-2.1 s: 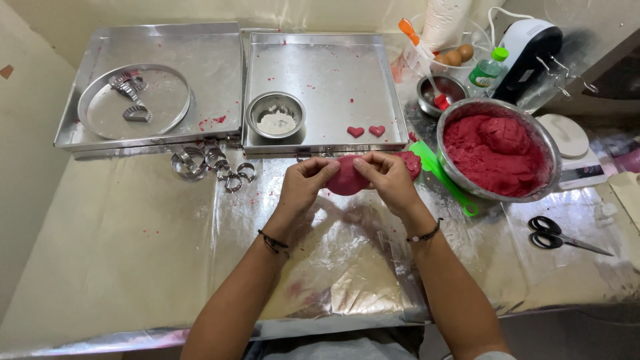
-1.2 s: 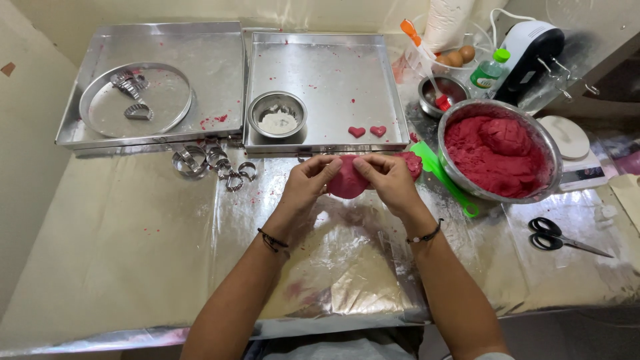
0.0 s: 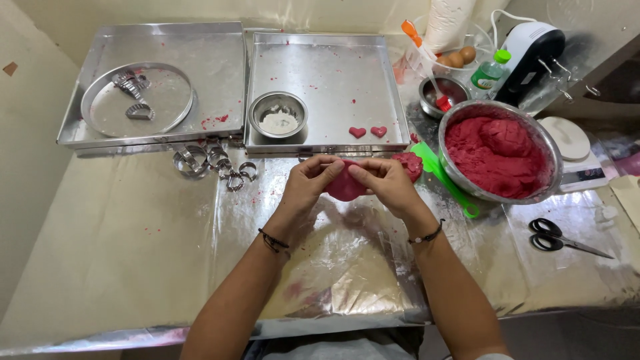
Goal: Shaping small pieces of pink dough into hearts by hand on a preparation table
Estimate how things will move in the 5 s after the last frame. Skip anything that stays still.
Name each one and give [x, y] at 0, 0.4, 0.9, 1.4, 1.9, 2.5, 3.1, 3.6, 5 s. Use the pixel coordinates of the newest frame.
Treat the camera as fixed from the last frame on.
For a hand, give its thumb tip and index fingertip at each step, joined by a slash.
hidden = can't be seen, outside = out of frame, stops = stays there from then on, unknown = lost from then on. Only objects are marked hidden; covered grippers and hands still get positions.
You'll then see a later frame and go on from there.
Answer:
right hand: [350, 164]/[348, 168] [353, 162]/[349, 164] [358, 162]/[353, 166] [355, 162]/[350, 161] [365, 157]/[358, 159] [361, 159]/[356, 161] [353, 167]/[349, 165] [360, 163]/[354, 164] [367, 157]/[358, 163]

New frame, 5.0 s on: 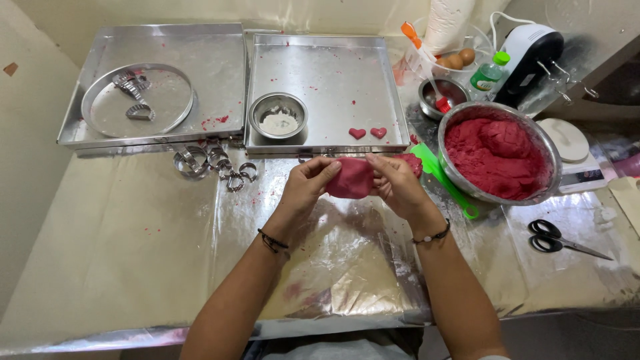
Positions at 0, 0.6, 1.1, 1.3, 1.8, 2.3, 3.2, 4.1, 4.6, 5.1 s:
small piece of pink dough: [351, 178] [349, 175] [350, 176] [346, 179] [348, 177] [346, 183] [347, 182] [344, 201] [347, 195] [349, 180]
left hand: [340, 161]/[342, 161] [343, 159]/[344, 160] [341, 158]/[344, 160] [340, 158]/[343, 160] [336, 158]/[341, 161] [342, 160]/[344, 160] [345, 163]/[345, 159] [346, 219]/[337, 198] [338, 186]/[341, 189] [340, 172]/[339, 174]
right hand: [367, 157]/[357, 163] [364, 160]/[356, 163] [371, 152]/[357, 162] [360, 164]/[354, 168] [364, 161]/[355, 166] [358, 164]/[349, 166] [354, 167]/[351, 162] [360, 206]/[342, 189] [347, 186]/[347, 179] [361, 159]/[360, 160]

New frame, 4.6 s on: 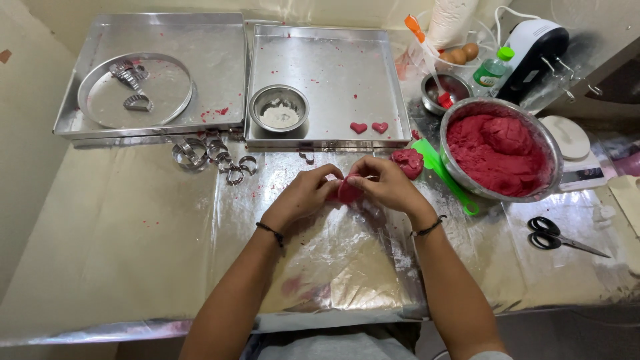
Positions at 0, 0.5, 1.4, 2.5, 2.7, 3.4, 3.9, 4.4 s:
small piece of pink dough: [348, 190] [351, 175] [334, 176] [331, 164] [338, 167] [345, 169] [345, 171] [351, 165]
left hand: [339, 181]/[342, 184] [342, 166]/[341, 169] [332, 166]/[331, 159] [339, 161]/[329, 149] [335, 159]/[333, 148] [342, 185]/[345, 178] [344, 174]/[339, 161] [345, 175]/[351, 160]
right hand: [349, 181]/[349, 174] [363, 154]/[362, 155] [356, 163]/[347, 162] [360, 172]/[345, 174] [353, 158]/[343, 151] [357, 153]/[344, 161] [342, 173]/[338, 162] [357, 155]/[350, 150]

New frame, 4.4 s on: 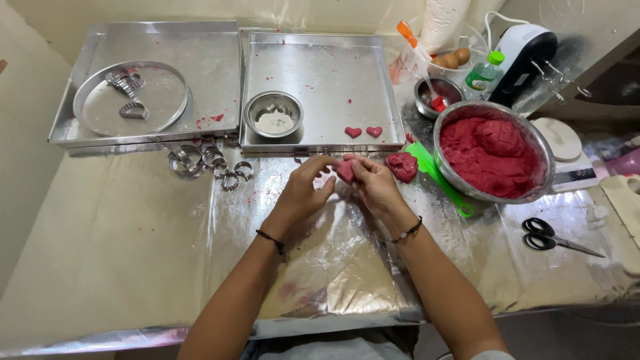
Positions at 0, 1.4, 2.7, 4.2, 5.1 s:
small piece of pink dough: [346, 169] [372, 178] hidden hidden hidden
left hand: [339, 179]/[345, 164] [326, 168]/[331, 164] [323, 159]/[313, 187] [342, 158]/[329, 130] [332, 151]/[317, 119]
right hand: [352, 159]/[345, 155] [369, 145]/[362, 167] [350, 160]/[317, 164] [368, 144]/[346, 129] [335, 158]/[342, 130]

